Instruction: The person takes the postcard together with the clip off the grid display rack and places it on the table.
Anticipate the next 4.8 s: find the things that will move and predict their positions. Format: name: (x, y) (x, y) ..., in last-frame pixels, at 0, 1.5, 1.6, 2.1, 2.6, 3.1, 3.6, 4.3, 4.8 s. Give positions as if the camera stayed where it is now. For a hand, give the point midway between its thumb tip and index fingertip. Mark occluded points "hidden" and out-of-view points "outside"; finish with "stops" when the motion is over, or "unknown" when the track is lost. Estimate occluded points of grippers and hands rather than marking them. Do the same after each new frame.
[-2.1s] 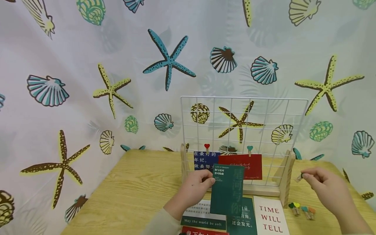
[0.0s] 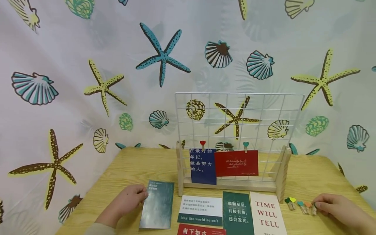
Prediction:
dark green postcard with faint large characters: (157, 204) (160, 215) stops
left hand: (141, 188) (144, 195) (144, 193) (146, 186) (150, 181) (153, 180) (157, 176) (165, 173) (174, 169)
right hand: (290, 194) (290, 193) (289, 193) (287, 185) (281, 179) (274, 176) (264, 173) (256, 169) (252, 166)

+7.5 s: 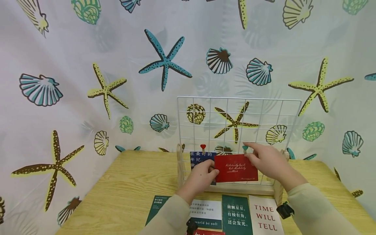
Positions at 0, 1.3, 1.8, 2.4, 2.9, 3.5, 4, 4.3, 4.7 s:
red postcard with cursive writing: (236, 168) (232, 167) (233, 168) (232, 169) (234, 170) (230, 174) (223, 181) (216, 184) (202, 184)
teal heart clip: (245, 149) (245, 153) (246, 153) (247, 152) (249, 152) (254, 157) (263, 162) (270, 166) (279, 170)
left hand: (206, 164) (204, 161) (204, 162) (203, 162) (203, 164) (200, 167) (193, 172) (187, 176) (176, 176)
right hand: (228, 145) (229, 146) (231, 147) (231, 146) (234, 145) (239, 150) (246, 155) (253, 157) (261, 161)

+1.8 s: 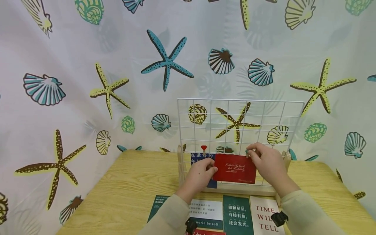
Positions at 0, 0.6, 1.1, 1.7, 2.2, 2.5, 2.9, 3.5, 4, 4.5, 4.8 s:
red postcard with cursive writing: (234, 168) (234, 169) (235, 170) (232, 174) (225, 181) (217, 184) (204, 184) (181, 182) (164, 179) (153, 175) (151, 173)
teal heart clip: (248, 153) (248, 153) (250, 152) (256, 157) (264, 163) (272, 167) (281, 171) (296, 181) (302, 186) (308, 192) (313, 197)
left hand: (205, 162) (204, 163) (204, 164) (201, 167) (195, 172) (188, 176) (177, 176) (157, 174) (142, 172) (132, 171) (130, 169)
right hand: (232, 147) (233, 146) (235, 146) (240, 150) (247, 155) (254, 158) (262, 162) (275, 170) (281, 174) (287, 179) (292, 183)

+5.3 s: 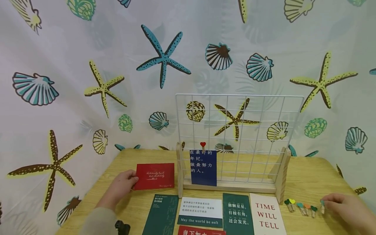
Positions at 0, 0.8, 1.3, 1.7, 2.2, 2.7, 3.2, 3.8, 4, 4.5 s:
red postcard with cursive writing: (154, 176) (160, 179) (160, 181) (161, 182) (154, 182) stops
teal heart clip: (323, 206) (320, 211) stops
left hand: (135, 171) (141, 173) (141, 171) (141, 172) (142, 167) (147, 163) (151, 160) (161, 164) (164, 165) (171, 166)
right hand: (296, 193) (294, 199) (294, 199) (292, 197) (292, 195) (290, 188) (280, 179) (257, 175) (252, 174) (240, 171)

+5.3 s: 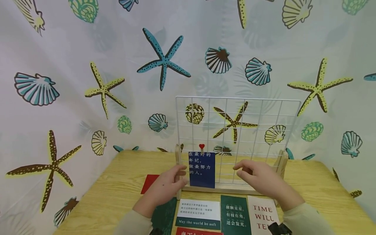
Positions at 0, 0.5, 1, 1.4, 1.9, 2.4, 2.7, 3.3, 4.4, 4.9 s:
blue postcard with white Chinese text: (202, 170) (202, 170) (202, 170) (204, 171) (204, 174) (203, 174) (203, 174) (202, 175) (199, 178) (195, 181)
red heart clip: (201, 148) (201, 148) (201, 148) (201, 147) (202, 147) (201, 148) (200, 148) (202, 149) (207, 149) (212, 154)
right hand: (220, 166) (207, 161) (194, 148) (190, 144) (190, 144) (190, 146) (189, 145) (190, 146) (194, 145) (199, 149)

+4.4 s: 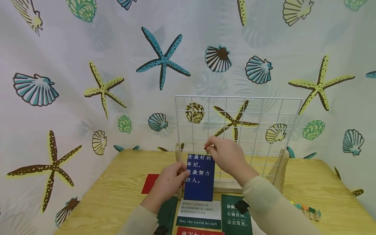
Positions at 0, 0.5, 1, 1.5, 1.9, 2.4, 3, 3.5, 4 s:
blue postcard with white Chinese text: (200, 178) (195, 180) (190, 181) (184, 182) (179, 184) (170, 184) (161, 187) (149, 186) (137, 187)
red heart clip: (207, 149) (212, 153) (219, 156) (223, 159) (228, 161) (235, 166) (250, 171) (262, 176) (276, 179)
left hand: (179, 167) (175, 169) (170, 170) (164, 171) (160, 172) (153, 172) (145, 175) (134, 175) (123, 176)
right hand: (194, 145) (200, 148) (205, 152) (209, 154) (214, 156) (221, 160) (234, 164) (245, 168) (256, 171)

